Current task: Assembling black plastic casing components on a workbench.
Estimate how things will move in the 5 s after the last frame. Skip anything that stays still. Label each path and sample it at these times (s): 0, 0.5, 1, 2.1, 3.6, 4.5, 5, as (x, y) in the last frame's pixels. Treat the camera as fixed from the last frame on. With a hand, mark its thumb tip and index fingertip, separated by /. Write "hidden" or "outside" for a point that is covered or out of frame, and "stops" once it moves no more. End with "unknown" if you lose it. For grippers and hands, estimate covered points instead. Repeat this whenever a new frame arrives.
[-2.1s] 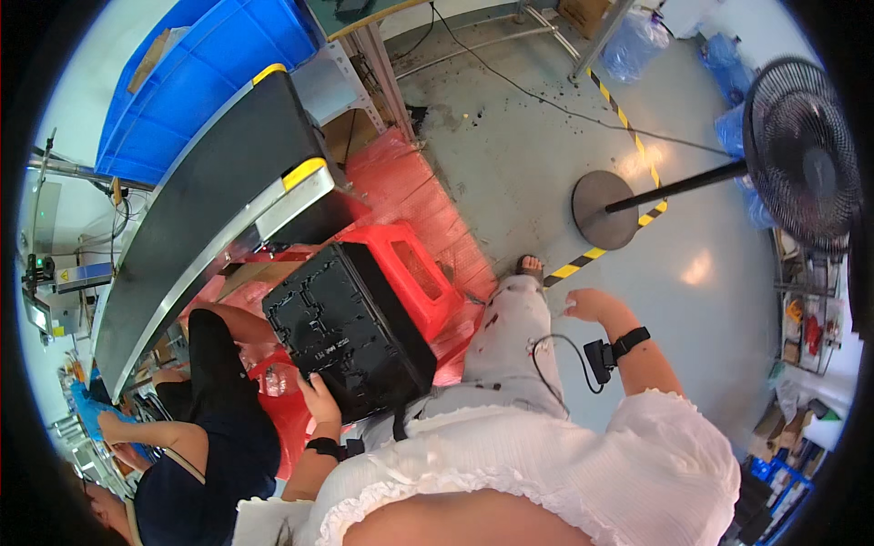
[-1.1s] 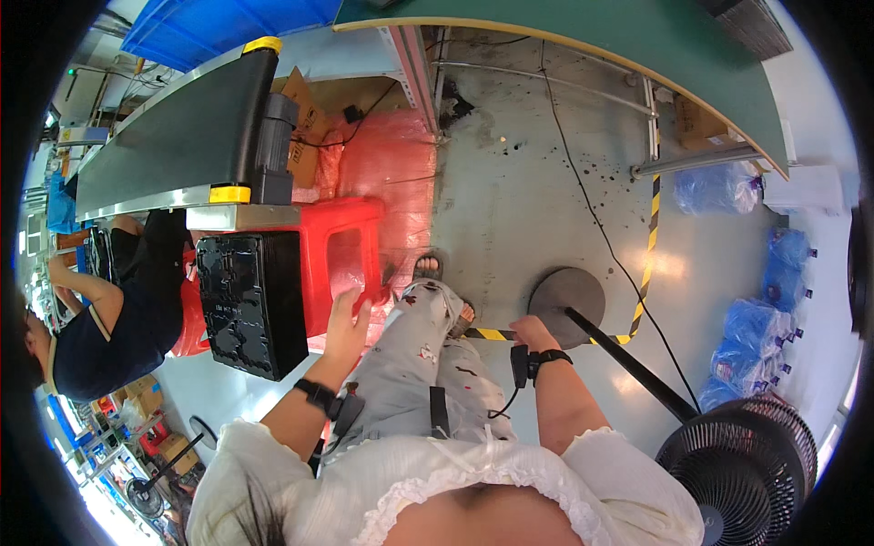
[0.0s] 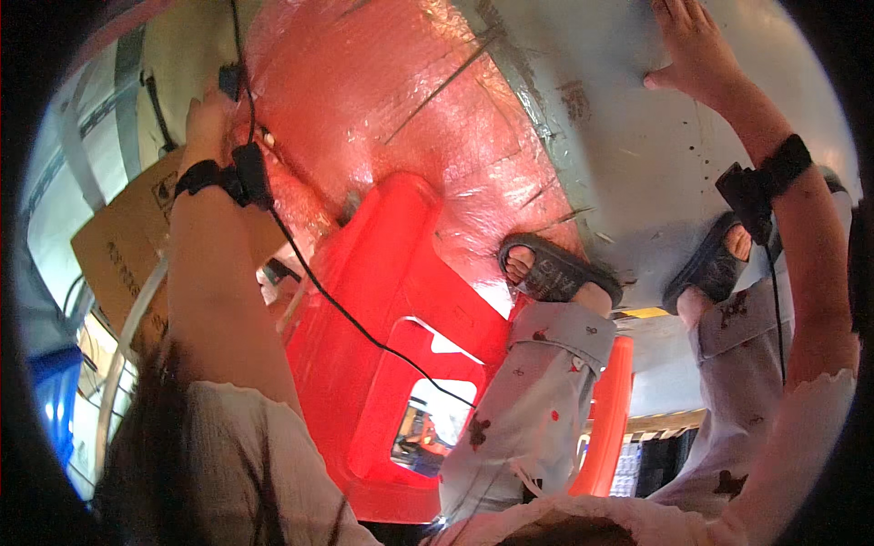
black plastic casing: (229, 82) (226, 78) (239, 85) outside (290, 506) (275, 499) (277, 498)
left hand: (228, 100)/(213, 88) (255, 89)/(237, 72) (252, 81)/(247, 91) outside (359, 528)/(349, 521) (303, 512)/(289, 507) (306, 517)/(292, 504)
right hand: (656, 84)/outside (661, 93)/outside (664, 90)/outside outside outside (499, 455)/(508, 445) (463, 450)/(473, 441)

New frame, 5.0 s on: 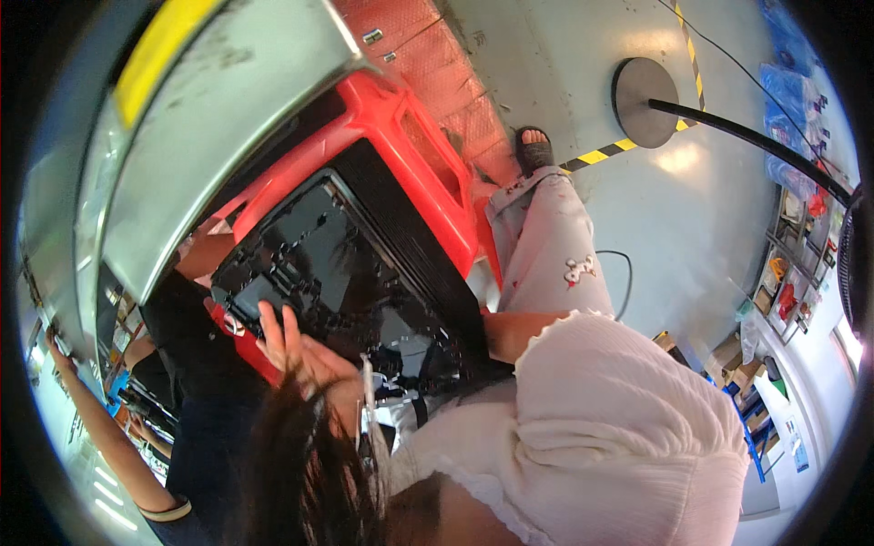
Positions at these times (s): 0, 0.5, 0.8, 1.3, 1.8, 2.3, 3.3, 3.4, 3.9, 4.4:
black plastic casing: (257, 298) (254, 298) (256, 299) (259, 294) hidden hidden (275, 306) stops
left hand: (301, 342)/(281, 310) (301, 329)/(279, 299) (305, 324)/(284, 294) (309, 309)/(283, 288) (308, 295)/(281, 277) (311, 337)/(302, 307) (331, 344)/(312, 322) (329, 343)/(312, 321) (321, 334)/(308, 307) (324, 341)/(310, 315)
right hand: (456, 334)/(462, 327) (486, 299)/(489, 287) (582, 223)/(589, 206) (594, 277)/(599, 268) (686, 272)/(691, 265) (567, 477)/(548, 437) unknown

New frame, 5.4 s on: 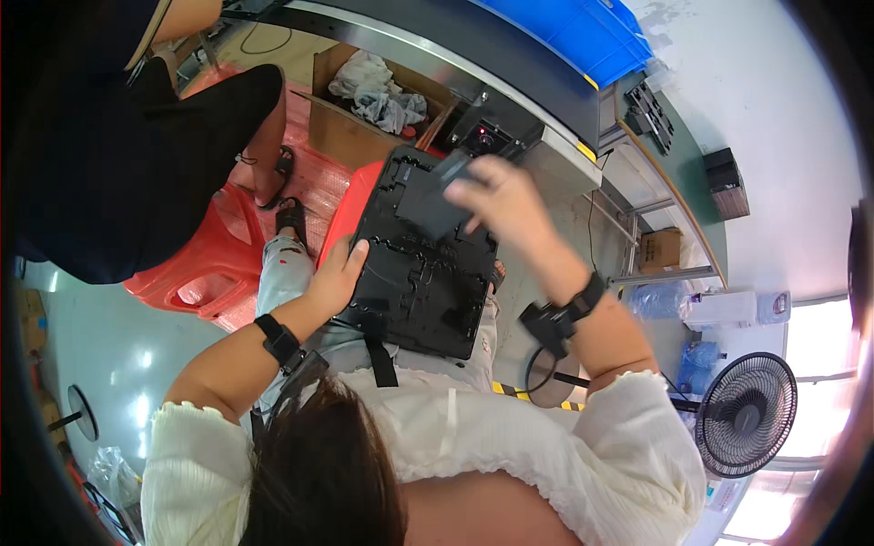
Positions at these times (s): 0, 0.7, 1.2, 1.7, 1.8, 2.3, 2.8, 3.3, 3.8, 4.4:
black plastic casing: (448, 191) (389, 275) (388, 278) (388, 278) (388, 278) (388, 278) hidden hidden hidden hidden
black plastic casing: outside outside (528, 45) (511, 153) (460, 257) (434, 277) hidden hidden hidden hidden
black molded plastic tray: (425, 32) (425, 32) (425, 32) (425, 32) (425, 32) (489, 57) (423, 238) (423, 252) stops
black plastic casing: hidden hidden hidden hidden hidden (658, 116) (658, 116) (658, 116) (658, 116) (589, 75)
left hand: (361, 246)/(355, 237) (390, 287)/(366, 219) (390, 289)/(365, 224) (381, 274)/(366, 219) (379, 220)/(358, 190) (456, 43)/(444, 63) (347, 172)/(359, 172) (377, 210)/(369, 210) (375, 212)/(364, 207) outside
right hand: (467, 182)/(468, 172) (549, 44)/(546, 38) (528, 58)/(538, 31) (533, 166)/(539, 165) (483, 259)/(487, 252) (425, 350)/(426, 316) (520, 299)/(510, 289) (465, 269)/(477, 265) (510, 268)/(517, 265) (566, 95)/(576, 70)

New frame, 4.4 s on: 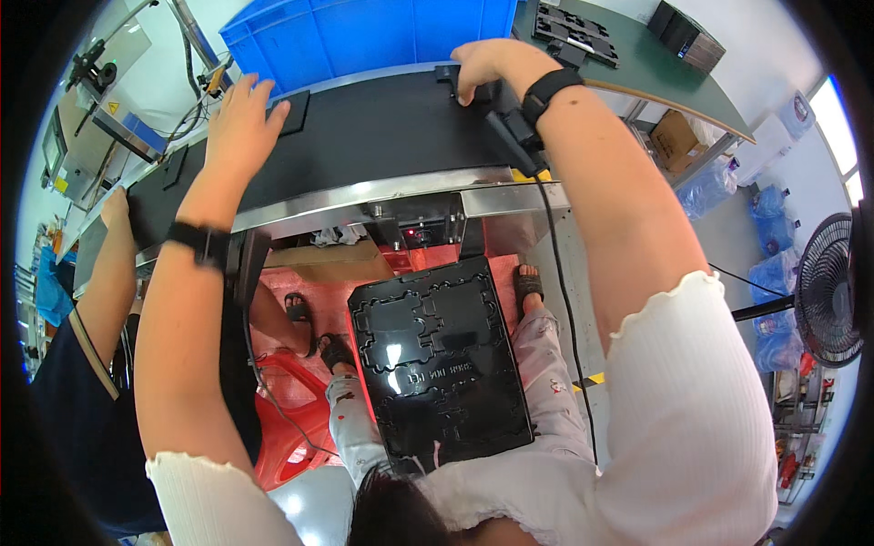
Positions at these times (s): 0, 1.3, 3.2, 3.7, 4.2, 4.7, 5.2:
black plastic casing: (462, 82) (484, 318) (469, 319) (469, 319) (469, 319) hidden hidden
black plastic casing: (289, 113) (406, 245) (398, 329) (398, 329) (398, 329) hidden hidden
black plastic casing: (175, 167) (175, 167) (479, 405) (486, 406) (499, 424) hidden hidden
black plastic casing: hidden (192, 198) (351, 149) (434, 447) (425, 438) hidden hidden
black molded plastic tray: hidden (246, 240) (246, 240) (246, 240) (246, 240) (391, 324) (454, 381)
left hand: (283, 107)/(271, 84) (436, 274)/(407, 207) (359, 142)/(342, 100) (442, 457)/(435, 414) (431, 449)/(426, 417) (302, 398)/(323, 369) (378, 382)/(356, 360)
right hand: (467, 105)/(459, 64) (450, 367)/(463, 321) (494, 419)/(484, 390) (508, 427)/(490, 405) (492, 394)/(469, 384) (417, 475)/(373, 446) (465, 387)/(449, 360)

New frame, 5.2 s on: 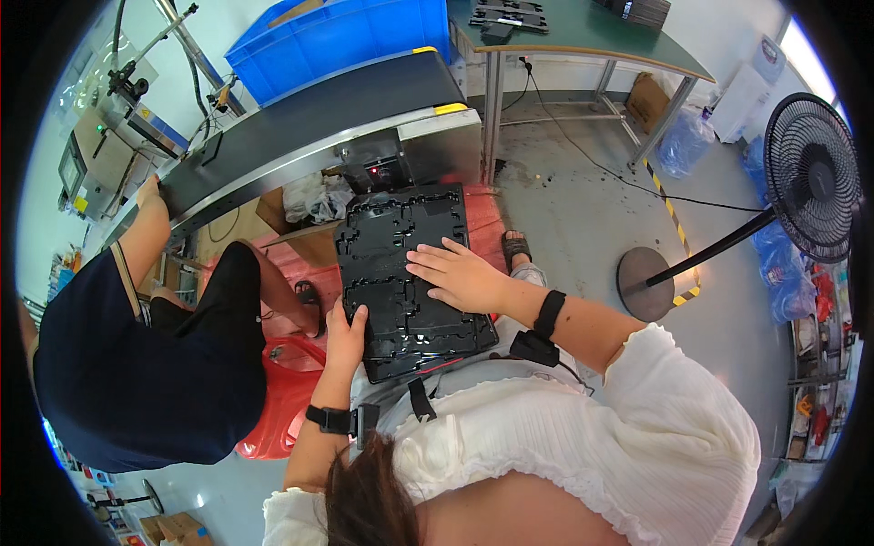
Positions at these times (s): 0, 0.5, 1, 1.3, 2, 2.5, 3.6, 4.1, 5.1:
stack of black plastic trays: (421, 366) (433, 373) (442, 396) (439, 415) hidden hidden hidden hidden hidden
black plastic casing: (210, 147) (210, 147) (210, 147) (210, 147) (210, 147) (366, 95) (438, 245) stops
black plastic casing: hidden (174, 192) (174, 192) (174, 192) (174, 192) (283, 113) (374, 262) (367, 260) (374, 256)
black plastic casing: hidden hidden hidden hidden (184, 167) (184, 167) (184, 167) (184, 167) (411, 66)
black plastic casing: hidden hidden hidden hidden hidden hidden (184, 168) (184, 168) (296, 100)
left hand: (361, 309)/(344, 294) (366, 318)/(358, 307) (378, 325)/(370, 313) (382, 335)/(374, 321) (282, 204)/(261, 176) (298, 117)/(285, 97) (390, 276)/(374, 241) (395, 274)/(381, 243) (307, 111)/(295, 92)
right hand: (431, 297)/(411, 268) (448, 250)/(444, 252) (454, 250)/(454, 255) (466, 268)/(468, 269) (370, 53)/(401, 38) (400, 91)/(426, 97) (458, 293)/(438, 261) (719, 115)/(662, 132) (403, 77)/(432, 69)

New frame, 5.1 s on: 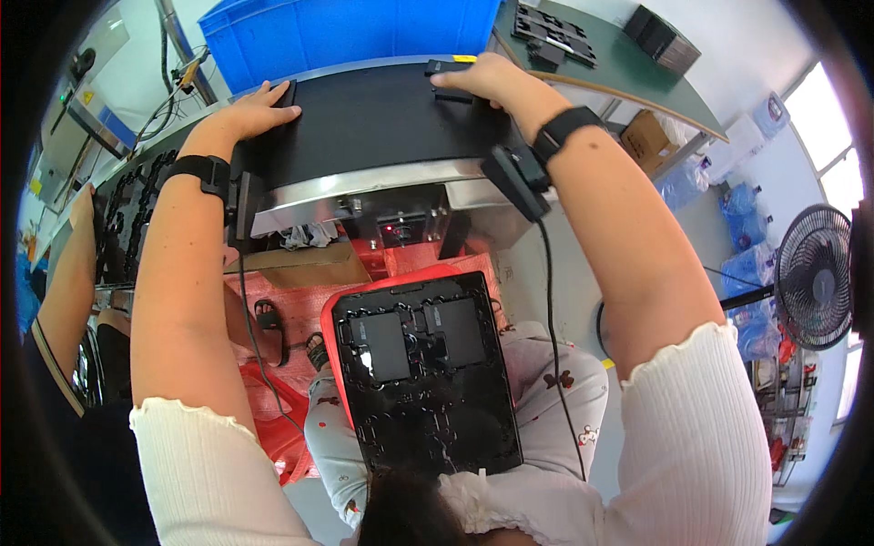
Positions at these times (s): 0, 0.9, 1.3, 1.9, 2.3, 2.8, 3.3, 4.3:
black plastic casing: (451, 79) (470, 423) (477, 416) (474, 418) hidden hidden hidden hidden
black plastic casing: (283, 98) (426, 463) (412, 447) (401, 443) hidden hidden hidden hidden
black molded plastic tray: (130, 218) (130, 218) (130, 218) (367, 127) (392, 365) (424, 374) (430, 387) (430, 387)
black plastic casing: hidden hidden hidden outside outside outside outside (492, 337)
black plastic casing: hidden hidden hidden (88, 255) (88, 255) (88, 255) (88, 255) (291, 120)
left hand: (295, 114)/(281, 83) (414, 474)/(413, 422) (398, 457)/(400, 431) (314, 174)/(351, 183) (308, 377)/(330, 363) (352, 378)/(352, 357) (312, 356)/(287, 313) (315, 125)/(273, 92)
right hand: (439, 91)/(473, 87) (479, 440)/(502, 432) (477, 488)/(470, 451) (484, 482)/(470, 452) (558, 412)/(547, 394) (485, 368)/(487, 379) (517, 291)/(517, 253) (461, 281)/(451, 259)

